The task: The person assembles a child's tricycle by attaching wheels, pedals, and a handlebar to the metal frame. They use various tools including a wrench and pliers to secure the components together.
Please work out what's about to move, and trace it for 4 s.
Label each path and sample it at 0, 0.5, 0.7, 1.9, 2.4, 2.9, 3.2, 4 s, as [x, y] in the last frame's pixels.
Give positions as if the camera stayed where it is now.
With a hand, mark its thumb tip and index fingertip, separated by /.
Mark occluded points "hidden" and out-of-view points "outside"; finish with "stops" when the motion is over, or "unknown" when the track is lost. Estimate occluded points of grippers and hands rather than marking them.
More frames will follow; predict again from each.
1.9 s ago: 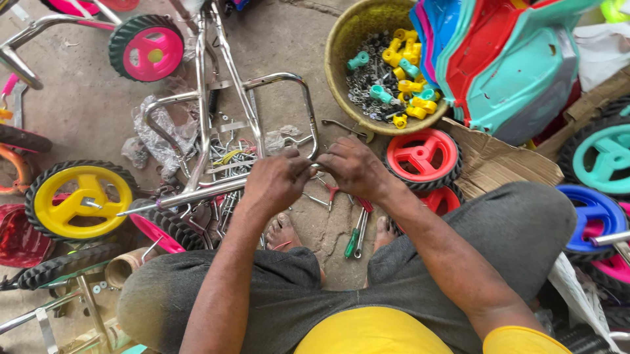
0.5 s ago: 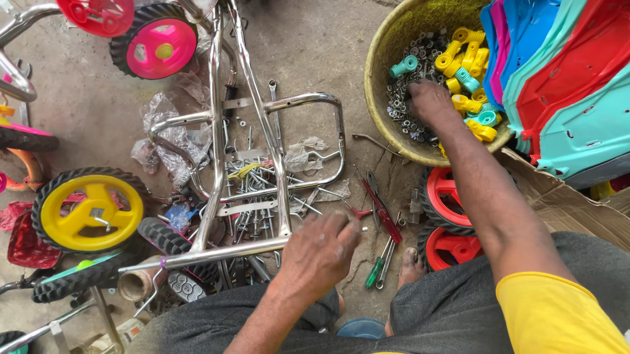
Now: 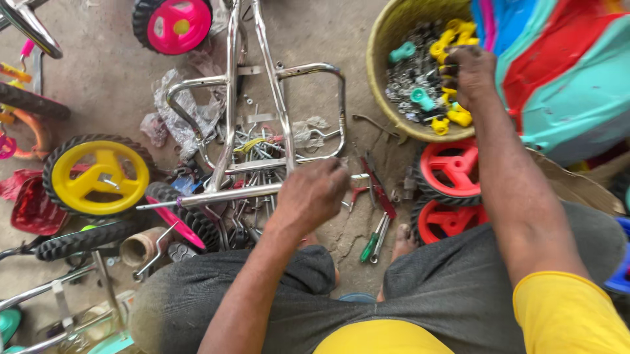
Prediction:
chrome tricycle frame: [253, 103] [252, 114] [251, 114] [256, 101] [260, 86] [266, 82] [270, 99] [270, 99]
left hand: [349, 180]/[340, 180] [350, 178]/[342, 176] [348, 181]/[342, 177] [359, 184]/[347, 177] [367, 184]/[357, 173] [370, 175]/[360, 151] [356, 157]/[353, 149] [390, 165]/[394, 185]
right hand: [452, 51]/[451, 51] [406, 162]/[395, 152] [396, 170]/[383, 158] [424, 126]/[425, 124] [413, 80]/[416, 77] [423, 80]/[427, 77] [462, 68]/[466, 69] [504, 142]/[525, 140]

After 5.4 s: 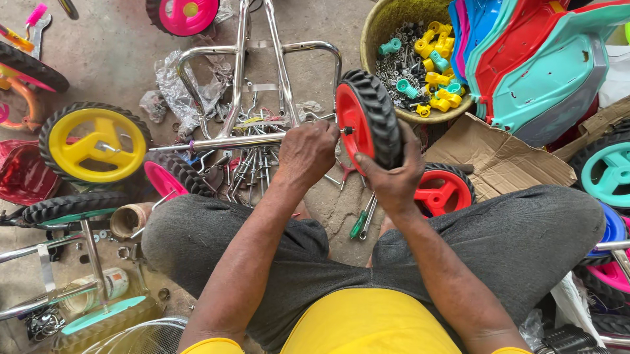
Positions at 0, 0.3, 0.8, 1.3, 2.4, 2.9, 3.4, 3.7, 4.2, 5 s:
chrome tricycle frame: [261, 71] [258, 74] [254, 74] [257, 74] [237, 67] [233, 68] [223, 71] [222, 66] [223, 73] [224, 77]
red wheel with black tire: [367, 123] [367, 125] [365, 120] [364, 122] [343, 117] [333, 115] [322, 121] [322, 118] [326, 119] [319, 133]
left hand: [329, 139]/[331, 134] [330, 138]/[329, 137] [333, 138]/[328, 138] [327, 130]/[324, 139] [101, 139]/[127, 132] [109, 150]/[137, 140] [101, 159]/[130, 149] [105, 163]/[132, 154] [112, 159]/[138, 153] [111, 164]/[135, 143]
right hand: [358, 156]/[394, 122] [360, 158]/[394, 122] [350, 156]/[383, 125] [347, 161]/[364, 136] [350, 89]/[324, 90] [337, 91]/[314, 97] [333, 90]/[309, 98] [332, 89]/[308, 97] [341, 88]/[315, 93] [340, 130]/[324, 112]

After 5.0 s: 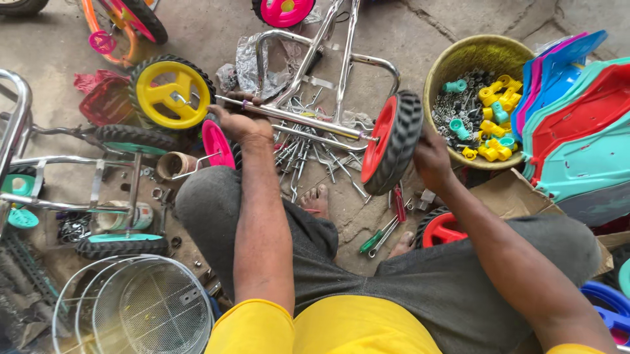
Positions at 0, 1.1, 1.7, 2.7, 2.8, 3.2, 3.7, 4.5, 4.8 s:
chrome tricycle frame: [325, 69] [336, 66] [374, 77] [389, 68] [387, 70] [387, 69] [370, 66] [339, 67] [337, 72]
red wheel with black tire: [392, 143] [407, 143] [440, 146] [443, 135] [441, 135] [439, 139] [416, 146] [399, 151] [397, 153]
left hand: [208, 105]/[234, 96] [215, 95]/[240, 89] [334, 139]/[374, 130] [436, 163]/[418, 143] [434, 162]/[415, 146] [442, 156]/[418, 145] [232, 108]/[242, 107] [220, 94]/[237, 96] [218, 97]/[234, 98]
right hand: [411, 146]/[402, 126] [407, 154]/[412, 134] [419, 180]/[423, 161] [428, 158]/[428, 146] [427, 157]/[426, 146] [421, 156]/[423, 143] [426, 157]/[423, 149] [410, 160]/[405, 150] [407, 160]/[403, 149]

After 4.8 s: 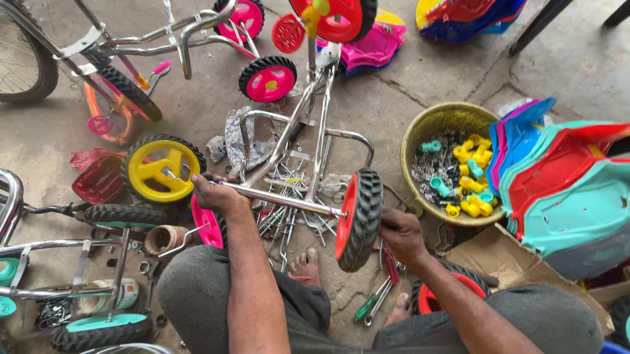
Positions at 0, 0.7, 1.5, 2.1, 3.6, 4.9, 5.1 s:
chrome tricycle frame: [302, 142] [333, 152] [333, 152] [327, 152] [327, 149] [333, 147] [332, 150]
red wheel with black tire: [359, 219] [382, 222] [382, 222] [380, 215] [372, 214] stops
left hand: [189, 176]/[206, 175] [239, 210]/[258, 187] [365, 213]/[364, 201] [397, 244]/[367, 202] [385, 236]/[364, 200] [385, 222]/[368, 194] [387, 223]/[370, 195]
right hand: [372, 223]/[368, 213] [430, 226]/[436, 216] [438, 233]/[437, 214] [395, 221]/[395, 205] [398, 227]/[387, 207] [385, 212]/[382, 207] [380, 215]/[382, 208]

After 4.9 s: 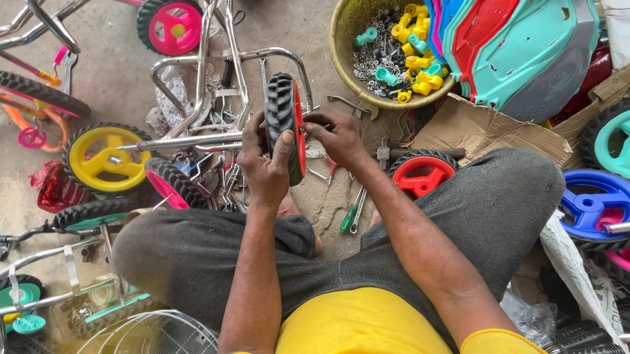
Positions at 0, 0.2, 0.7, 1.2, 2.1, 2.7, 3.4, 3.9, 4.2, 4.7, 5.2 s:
left hand: [288, 132]/[267, 111] [291, 133]/[269, 111] [294, 137]/[269, 115] [295, 138]/[269, 114] [295, 136]/[269, 114] [295, 136]/[271, 114] [293, 135]/[271, 114] [295, 137]/[268, 113] [296, 136]/[270, 112] [293, 133]/[266, 106] [307, 155]/[301, 127]
right hand: [309, 127]/[307, 123] [301, 130]/[301, 123] [312, 125]/[307, 110] [314, 126]/[302, 118] [307, 130]/[302, 123] [310, 143]/[307, 140] [310, 128]/[311, 142] [305, 129]/[314, 137] [317, 148]/[317, 149] [309, 143]/[305, 129] [306, 139]/[309, 135]

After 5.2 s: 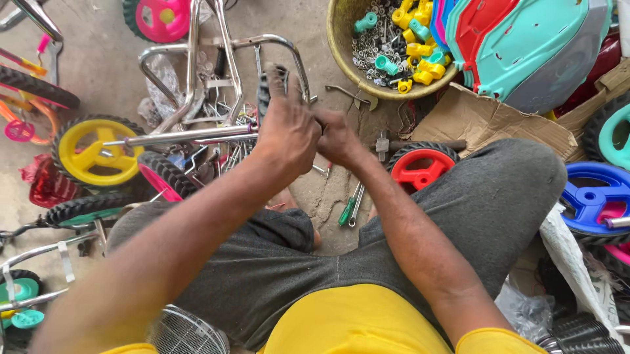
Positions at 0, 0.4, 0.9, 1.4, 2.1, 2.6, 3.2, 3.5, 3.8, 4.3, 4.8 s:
chrome tricycle frame: [215, 67] [219, 63] [215, 72] [216, 71] [201, 64] [189, 76] [180, 71] [180, 74] [179, 74] [181, 75] [178, 81]
red wheel with black tire: [276, 113] [279, 134] [276, 143] [281, 146] [268, 129] [247, 147] [242, 140] [240, 145] [238, 149] stops
dark metal pliers: hidden hidden hidden hidden [342, 134] [346, 143] [330, 119] [323, 143] [306, 154] [299, 154] [295, 151]
left hand: [300, 145]/[293, 115] [290, 118]/[287, 107] [285, 133]/[286, 112] [294, 138]/[293, 110] [318, 129]/[319, 137] [270, 151]/[279, 153] [260, 146]/[266, 147] [253, 150]/[255, 144] [250, 154]/[254, 148] [254, 154]/[259, 148] [252, 155]/[252, 156]
right hand: [299, 128]/[301, 123] [300, 123]/[298, 115] [296, 144]/[293, 131] [307, 133]/[296, 132] [347, 130]/[354, 121] [347, 138]/[351, 131] [336, 131]/[340, 127] [335, 163]/[328, 155] [332, 169]/[309, 156] [327, 167]/[302, 159] [320, 166]/[316, 164]

